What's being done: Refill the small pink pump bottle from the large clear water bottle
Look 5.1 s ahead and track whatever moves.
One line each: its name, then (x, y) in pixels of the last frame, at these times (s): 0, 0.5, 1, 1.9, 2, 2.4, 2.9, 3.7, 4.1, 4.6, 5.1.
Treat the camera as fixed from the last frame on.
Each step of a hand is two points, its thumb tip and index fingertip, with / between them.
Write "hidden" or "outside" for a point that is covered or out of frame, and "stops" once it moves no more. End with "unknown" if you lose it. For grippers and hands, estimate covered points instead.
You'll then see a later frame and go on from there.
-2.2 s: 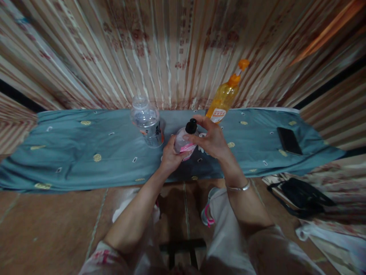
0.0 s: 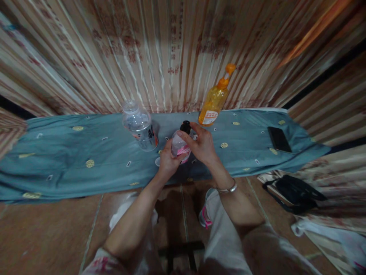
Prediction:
small pink pump bottle: (181, 144) (187, 141) (197, 136) (227, 122) (222, 122) (214, 116) (216, 117) (214, 120) stops
large clear water bottle: (141, 128) (141, 128) (141, 128) (141, 128) (141, 128) (141, 128) (141, 128) (141, 128) (141, 128) (141, 128) (152, 134)
white bottle cap: (158, 162) (158, 162) (158, 162) (158, 162) (158, 162) (158, 162) (158, 162) (158, 162) (160, 154) (164, 140) (171, 118)
crumpled white tissue: hidden hidden (207, 153) (205, 145) (205, 145) (205, 144) (208, 147) (204, 144) (198, 147) (183, 155) (183, 155)
left hand: (188, 152)/(178, 141) (193, 150)/(184, 138) (199, 149)/(189, 132) (207, 156)/(203, 140) (207, 154)/(202, 138) (200, 141)/(193, 127) (208, 143)/(205, 128) (202, 147)/(197, 132) (176, 152)/(157, 130) (153, 143)/(111, 126) unknown
right hand: (174, 133)/(179, 127) (185, 130)/(185, 126) (195, 117)/(195, 117) (226, 103)/(228, 105) (222, 103)/(224, 104) (213, 98)/(215, 102) (214, 99)/(215, 103) (221, 105)/(237, 92) (180, 136)/(184, 123) (156, 168)/(157, 163) (164, 119)/(173, 112)

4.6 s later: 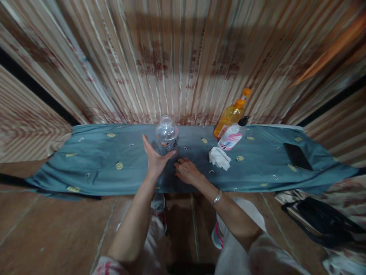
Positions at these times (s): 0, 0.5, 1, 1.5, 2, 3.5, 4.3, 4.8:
large clear water bottle: (167, 137) (177, 143) (187, 148) (189, 148) (192, 151) (192, 152) (189, 144) (194, 145)
white bottle cap: (190, 148) (200, 129) (199, 132) (204, 138) (210, 142) (212, 145) (190, 127) (192, 126)
crumpled white tissue: (220, 158) (220, 158) (220, 158) (220, 158) (220, 158) (220, 158) (216, 155) (217, 144)
right hand: (175, 174)/(175, 169) (197, 130)/(200, 124) (195, 131)/(197, 126) (201, 142)/(200, 129) (205, 146)/(205, 139) (206, 148)/(206, 138) (210, 155)/(218, 147) (218, 140)/(214, 134)

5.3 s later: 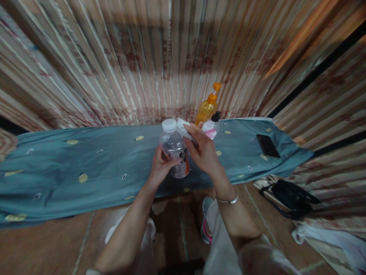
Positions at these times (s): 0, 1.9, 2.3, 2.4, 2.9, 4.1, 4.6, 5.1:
large clear water bottle: (175, 150) hidden (178, 148) (177, 149) (180, 152) (185, 165) (173, 151) (167, 150)
white bottle cap: (169, 125) hidden (159, 131) (160, 134) (177, 144) (214, 160) (182, 141) (146, 120)
crumpled white tissue: (184, 129) (192, 138) (188, 140) (186, 140) (191, 141) (198, 146) (190, 135) (190, 158)
right hand: (185, 139)/(179, 127) (190, 139)/(183, 130) (189, 143)/(180, 134) (188, 143)/(179, 133) (194, 143)/(181, 134) (205, 148)/(196, 146) (185, 156)/(172, 155) (183, 153)/(177, 152)

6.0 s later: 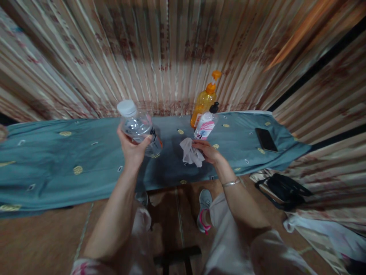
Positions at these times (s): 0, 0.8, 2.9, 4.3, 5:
crumpled white tissue: (192, 152) (171, 155) (181, 160) stops
left hand: (153, 136)/(127, 121) (151, 144)/(124, 124) unknown
right hand: (189, 146)/(189, 144) (172, 163)/(164, 159) (183, 176)/(176, 180) (257, 144)/(275, 144) (257, 148)/(269, 149)

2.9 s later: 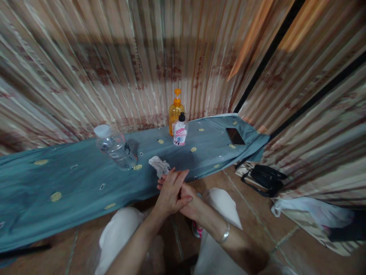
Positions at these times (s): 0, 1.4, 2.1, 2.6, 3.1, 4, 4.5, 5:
black smartphone: (235, 136) (234, 137) (234, 140) (214, 169) (149, 186) (153, 160) stops
right hand: (162, 181)/(156, 186) (230, 142)/(244, 140) (229, 146)/(240, 145) (217, 180)/(214, 173) (158, 204)/(162, 182) (164, 160)/(160, 164) (155, 175)/(154, 167) (153, 176)/(155, 168)

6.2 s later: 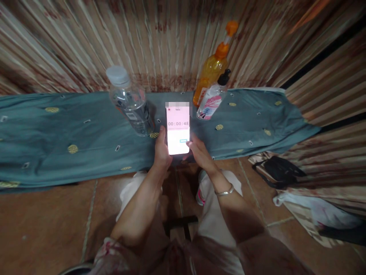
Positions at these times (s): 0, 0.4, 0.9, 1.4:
right hand: (183, 141)/(178, 134) (183, 143)/(177, 138) (184, 141)/(178, 141) (185, 145)/(178, 142)

